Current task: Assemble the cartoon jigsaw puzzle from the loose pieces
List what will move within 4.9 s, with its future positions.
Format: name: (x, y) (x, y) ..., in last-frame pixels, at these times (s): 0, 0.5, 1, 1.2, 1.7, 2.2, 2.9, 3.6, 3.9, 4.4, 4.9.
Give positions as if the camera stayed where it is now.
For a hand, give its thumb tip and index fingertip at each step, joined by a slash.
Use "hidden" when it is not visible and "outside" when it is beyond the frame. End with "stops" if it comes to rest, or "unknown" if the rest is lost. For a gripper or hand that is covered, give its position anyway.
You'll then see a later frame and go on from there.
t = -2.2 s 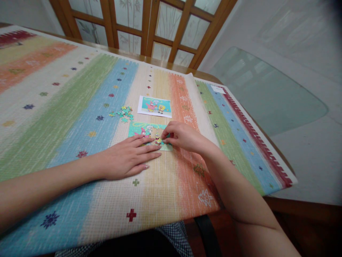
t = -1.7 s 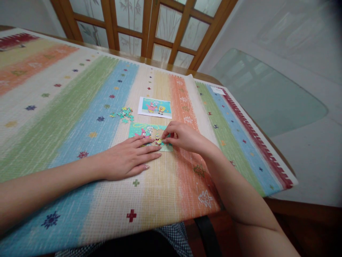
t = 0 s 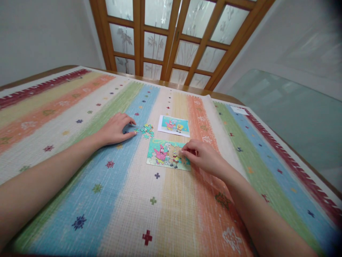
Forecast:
small jigsaw piece: hidden hidden hidden hidden hidden hidden (135, 131) (136, 132) (135, 133) (137, 130) (155, 139)
left hand: (136, 133)/(135, 127) (137, 133)/(136, 130) (138, 134)/(137, 131) (138, 134)/(136, 132) (135, 132)/(135, 130) (135, 134)/(135, 131) (136, 132)/(136, 130) (137, 135)/(135, 132) (138, 136)/(134, 131) (138, 132)/(135, 132) (155, 141)/(148, 144)
right hand: (183, 152)/(182, 156) (182, 152)/(182, 157) (182, 153)/(181, 156) (182, 153)/(181, 156) (182, 152)/(182, 156) (182, 153)/(182, 156) (182, 153)/(182, 157) (181, 154)/(181, 158) (182, 154)/(181, 158) (181, 154)/(180, 158) (175, 149)/(174, 157)

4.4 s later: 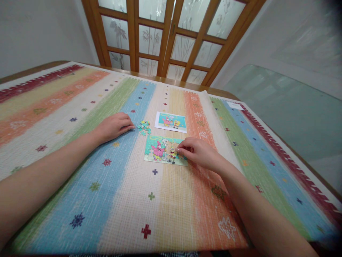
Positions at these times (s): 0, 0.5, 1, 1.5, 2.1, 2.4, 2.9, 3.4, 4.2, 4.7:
small jigsaw piece: (134, 127) (152, 135) (160, 150) (160, 154) (162, 151) (163, 150) (167, 143) (166, 145) (168, 149) (166, 149)
left hand: (135, 128)/(132, 129) (152, 137)/(145, 140) (160, 151)/(152, 155) (163, 164)/(155, 159) (161, 152)/(158, 156) (162, 152)/(160, 157) (162, 166)/(171, 155) (162, 165)/(170, 156) (161, 166)/(169, 156) (161, 166)/(168, 153)
right hand: (178, 150)/(178, 153) (172, 144)/(172, 152) (161, 150)/(160, 162) (155, 153)/(161, 165) (161, 150)/(167, 161) (163, 149)/(167, 157) (169, 144)/(171, 147) (167, 145)/(169, 145) (177, 155)/(170, 152) (178, 153)/(167, 150)

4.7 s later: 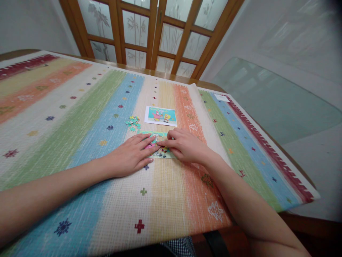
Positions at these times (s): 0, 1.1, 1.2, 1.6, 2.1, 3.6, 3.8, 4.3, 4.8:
small jigsaw piece: hidden hidden hidden hidden hidden (148, 144) (152, 147) (151, 151) (167, 137)
left hand: (153, 161)/(159, 147) (153, 161)/(158, 146) (153, 160)/(158, 146) (150, 151)/(154, 139) (130, 123)/(130, 113) (150, 145)/(154, 145) (152, 151)/(160, 150) (150, 151)/(163, 146) (148, 152)/(160, 145)
right hand: (169, 147)/(158, 145) (172, 142)/(164, 143) (172, 141)/(164, 142) (170, 143)/(163, 144) (169, 143)/(163, 145) (161, 140)/(156, 141) (156, 146)/(152, 142) (151, 153)/(150, 147) (167, 136)/(167, 139)

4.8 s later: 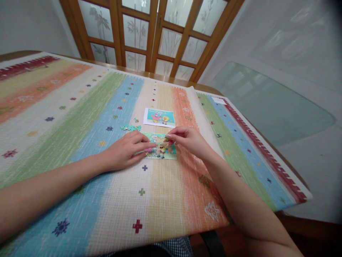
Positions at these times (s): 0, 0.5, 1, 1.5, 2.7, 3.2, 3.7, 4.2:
left hand: (147, 153)/(158, 146) (148, 160)/(158, 151) unknown
right hand: (165, 137)/(165, 140) (166, 140)/(168, 144) (164, 141)/(167, 143) (168, 144)/(171, 147) (165, 143)/(171, 148) (163, 145)/(172, 148) (167, 144)/(170, 147) (167, 145)/(170, 147)

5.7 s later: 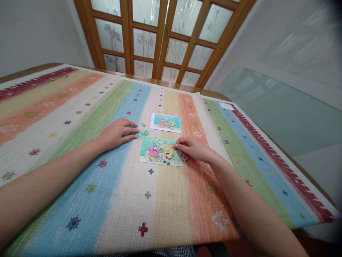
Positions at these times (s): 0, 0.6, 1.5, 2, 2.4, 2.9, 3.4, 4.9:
small jigsaw piece: hidden hidden (131, 131) (133, 131) (134, 132) (152, 145) (157, 150) (163, 141)
left hand: (137, 137)/(140, 133) (140, 132)/(137, 130) (130, 127)/(130, 126) (131, 133)/(130, 131) (135, 134)/(131, 132) (152, 147)/(150, 150) (158, 152)/(151, 155) (155, 160)/(163, 153)
right hand: (174, 146)/(176, 151) (174, 146)/(177, 151) (173, 146)/(177, 150) (173, 147)/(176, 151) (172, 147)/(176, 151) (170, 143)/(170, 148) (159, 149)/(162, 153) (165, 140)/(166, 143)

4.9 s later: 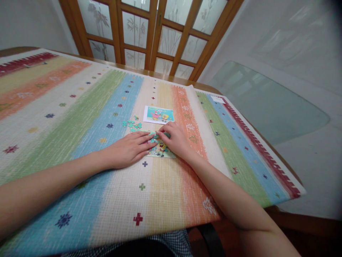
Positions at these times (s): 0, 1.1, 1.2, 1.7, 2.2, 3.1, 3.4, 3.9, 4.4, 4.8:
small jigsaw piece: hidden hidden hidden hidden hidden (124, 123) (125, 124) (126, 122) (126, 118) (147, 135)
left hand: (149, 152)/(157, 145) (150, 153)/(156, 144) (150, 152)/(156, 142) (149, 151)/(157, 141) (149, 151)/(156, 141) (122, 121)/(123, 120) (126, 127)/(123, 122) (127, 125)/(124, 122) (125, 117)/(122, 121) (146, 135)/(145, 138)
right hand: (158, 132)/(160, 136) (162, 135)/(160, 135) (163, 137)/(159, 136) (164, 139)/(157, 141) (165, 139)/(159, 140) (166, 138)/(162, 141) (167, 138)/(161, 141) (167, 138)/(161, 141) (166, 138)/(161, 141) (167, 132)/(161, 132)

